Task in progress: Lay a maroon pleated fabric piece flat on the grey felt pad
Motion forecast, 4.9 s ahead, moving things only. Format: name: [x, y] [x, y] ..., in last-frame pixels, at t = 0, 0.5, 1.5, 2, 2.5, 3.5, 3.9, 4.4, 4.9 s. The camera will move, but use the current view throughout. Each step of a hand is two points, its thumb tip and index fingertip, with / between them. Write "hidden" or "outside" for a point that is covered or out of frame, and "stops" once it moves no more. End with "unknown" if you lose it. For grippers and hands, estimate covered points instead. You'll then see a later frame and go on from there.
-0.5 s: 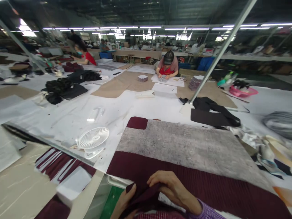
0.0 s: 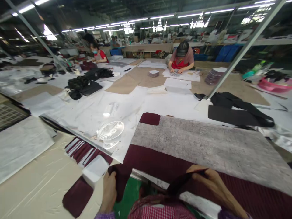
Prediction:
maroon pleated fabric stack: [182, 182] [171, 150] [147, 129] [156, 118] stops
small maroon fabric piece: [132, 172] [123, 164] [122, 161] stops
right hand: [189, 174]/[187, 176] [171, 138]/[172, 142] [143, 125]/[145, 127] [153, 114]/[155, 116] [154, 115]/[155, 115] [155, 116]/[156, 115] [155, 116]/[156, 115] [155, 116]/[156, 115] [154, 114]/[154, 111]

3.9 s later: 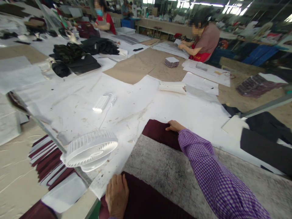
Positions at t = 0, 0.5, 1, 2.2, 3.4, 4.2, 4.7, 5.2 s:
right hand: [166, 128]/[167, 126] [166, 128]/[167, 126] [166, 126]/[166, 121] [170, 140]/[166, 137] [170, 136]/[169, 133] [172, 132]/[172, 128] [169, 128]/[168, 125] [171, 130]/[173, 127]

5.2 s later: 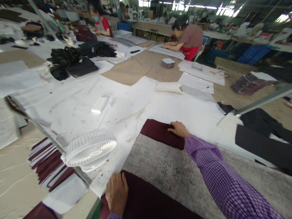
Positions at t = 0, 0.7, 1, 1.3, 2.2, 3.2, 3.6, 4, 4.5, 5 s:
right hand: [169, 128]/[170, 126] [177, 131]/[178, 131] [177, 130]/[178, 129] [168, 126]/[166, 122] [166, 126]/[165, 122] [167, 128]/[167, 126] [177, 129]/[178, 128] [176, 131]/[178, 130] [176, 131]/[178, 131] [177, 129]/[179, 127]

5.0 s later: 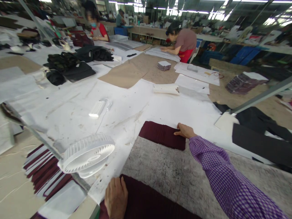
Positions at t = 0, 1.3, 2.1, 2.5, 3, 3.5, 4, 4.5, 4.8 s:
right hand: [175, 131]/[177, 128] [180, 133]/[181, 132] [182, 134]/[185, 133] [182, 135]/[184, 133] [182, 135]/[184, 135] [182, 136]/[184, 136] [181, 137]/[184, 136] [181, 136]/[185, 133] [170, 130]/[170, 127]

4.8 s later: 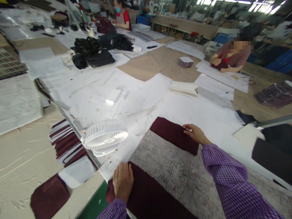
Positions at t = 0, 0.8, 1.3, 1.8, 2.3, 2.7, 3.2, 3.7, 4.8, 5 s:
right hand: [184, 130]/[184, 127] [167, 122]/[167, 121] [168, 124]/[168, 122] [181, 129]/[181, 129] [182, 131]/[183, 132] [182, 131]/[184, 132] [181, 131]/[182, 131] [180, 129]/[181, 129] [181, 130]/[182, 130] [182, 131]/[182, 131]

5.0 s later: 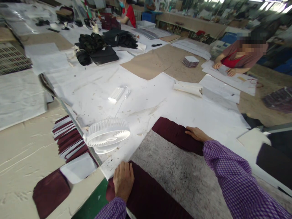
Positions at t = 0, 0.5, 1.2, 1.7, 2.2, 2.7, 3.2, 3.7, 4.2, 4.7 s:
maroon pleated fabric stack: [182, 137] [182, 137] [182, 138] [189, 140] [193, 144] [188, 141] [185, 138] stops
right hand: [185, 132]/[185, 132] [185, 132]/[185, 131] [185, 132]/[186, 132] [190, 133]/[191, 134] [193, 135]/[194, 136] [188, 133]/[190, 136] [186, 131]/[187, 133] [185, 131]/[185, 132] [184, 131]/[185, 132] [186, 131]/[185, 128]

